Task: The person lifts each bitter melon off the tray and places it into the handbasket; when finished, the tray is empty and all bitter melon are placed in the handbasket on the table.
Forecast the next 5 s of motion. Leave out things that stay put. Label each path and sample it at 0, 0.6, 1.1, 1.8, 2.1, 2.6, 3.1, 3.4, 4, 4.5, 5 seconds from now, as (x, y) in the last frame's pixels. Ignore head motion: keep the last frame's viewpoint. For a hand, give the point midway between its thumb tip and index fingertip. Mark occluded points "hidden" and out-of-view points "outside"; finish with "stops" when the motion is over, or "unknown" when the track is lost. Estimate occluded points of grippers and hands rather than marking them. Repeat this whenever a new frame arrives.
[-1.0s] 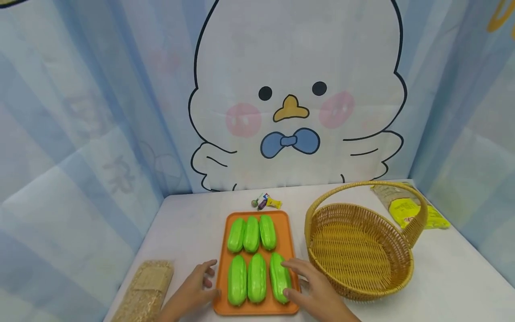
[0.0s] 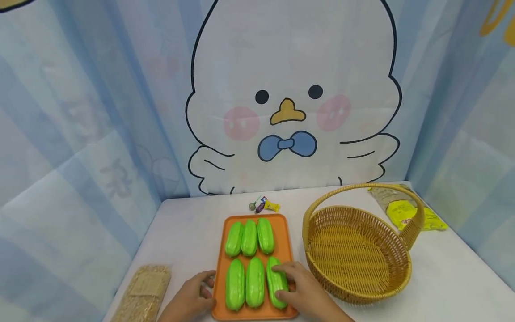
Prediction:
green bitter melon: (277, 283) (311, 270) (338, 245) (327, 255) stops
green bitter melon: (254, 283) (254, 283) (254, 283) (254, 283) (254, 283) (254, 283) (254, 283) (254, 283) (254, 283) (254, 283) (290, 282)
right hand: (272, 280) (312, 265) (340, 240) (326, 250) (326, 251) (328, 249) (309, 250) (268, 275) (253, 281) (253, 284) (294, 276)

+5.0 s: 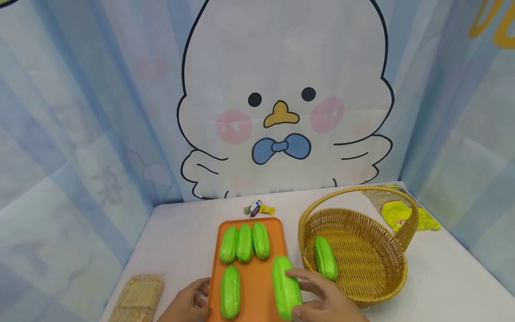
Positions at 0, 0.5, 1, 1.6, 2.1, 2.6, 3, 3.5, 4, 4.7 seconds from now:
green bitter melon: (286, 288) (346, 254) (346, 251) (344, 256) stops
right hand: (291, 282) (351, 254) (346, 250) (343, 256) (343, 256) (343, 253) (343, 246) (275, 269) (238, 283) (230, 291)

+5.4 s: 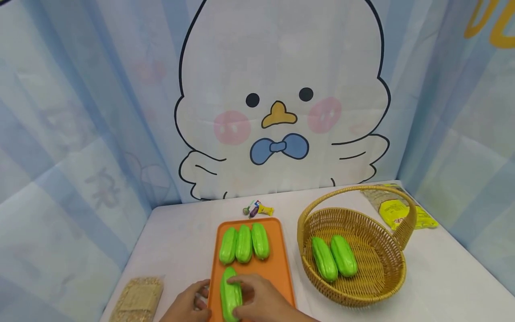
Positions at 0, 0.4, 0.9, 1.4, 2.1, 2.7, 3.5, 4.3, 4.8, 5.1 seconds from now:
green bitter melon: (231, 294) (262, 282) (332, 263) (361, 246) (364, 249) (362, 252) (362, 251) (364, 246) stops
right hand: (233, 295) (265, 280) (336, 265) (362, 245) (362, 249) (358, 252) (360, 251) (324, 256) (262, 241) (260, 235)

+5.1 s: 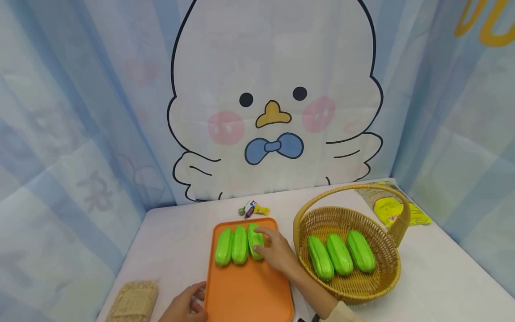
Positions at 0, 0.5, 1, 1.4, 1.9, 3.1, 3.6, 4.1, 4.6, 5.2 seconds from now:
green bitter melon: (256, 241) (256, 242) (252, 241) (277, 259) (330, 257) (333, 251) stops
right hand: (256, 236) (255, 239) (253, 240) (281, 262) (333, 261) (329, 249) (330, 248) (322, 246) (258, 244) (239, 241)

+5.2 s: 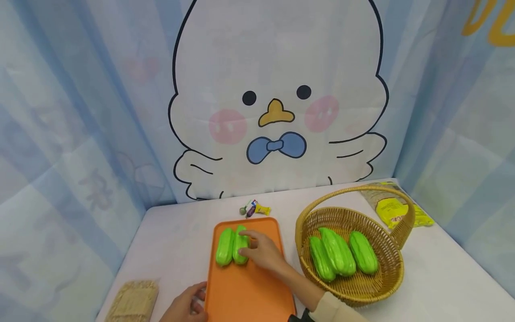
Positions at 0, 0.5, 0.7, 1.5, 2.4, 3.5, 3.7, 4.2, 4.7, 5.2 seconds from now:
green bitter melon: (241, 245) (241, 244) (241, 244) (308, 254) (361, 246) stops
right hand: (241, 241) (239, 244) (240, 243) (315, 256) (363, 241) (356, 246) (355, 245) (355, 246) (358, 235) (282, 244)

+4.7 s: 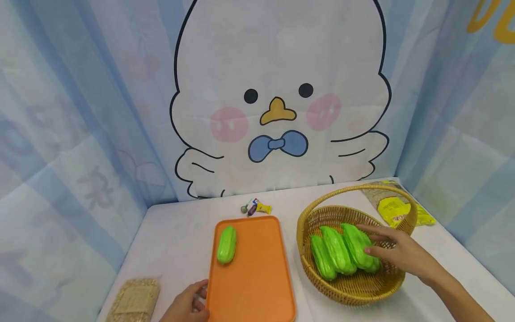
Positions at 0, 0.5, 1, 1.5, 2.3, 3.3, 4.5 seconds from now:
green bitter melon: (227, 244) (227, 244) (227, 244) (226, 245) (227, 242) (352, 244) (352, 246)
right hand: (360, 234) (284, 242) (235, 237) (226, 241) (228, 239) (354, 242) (352, 240)

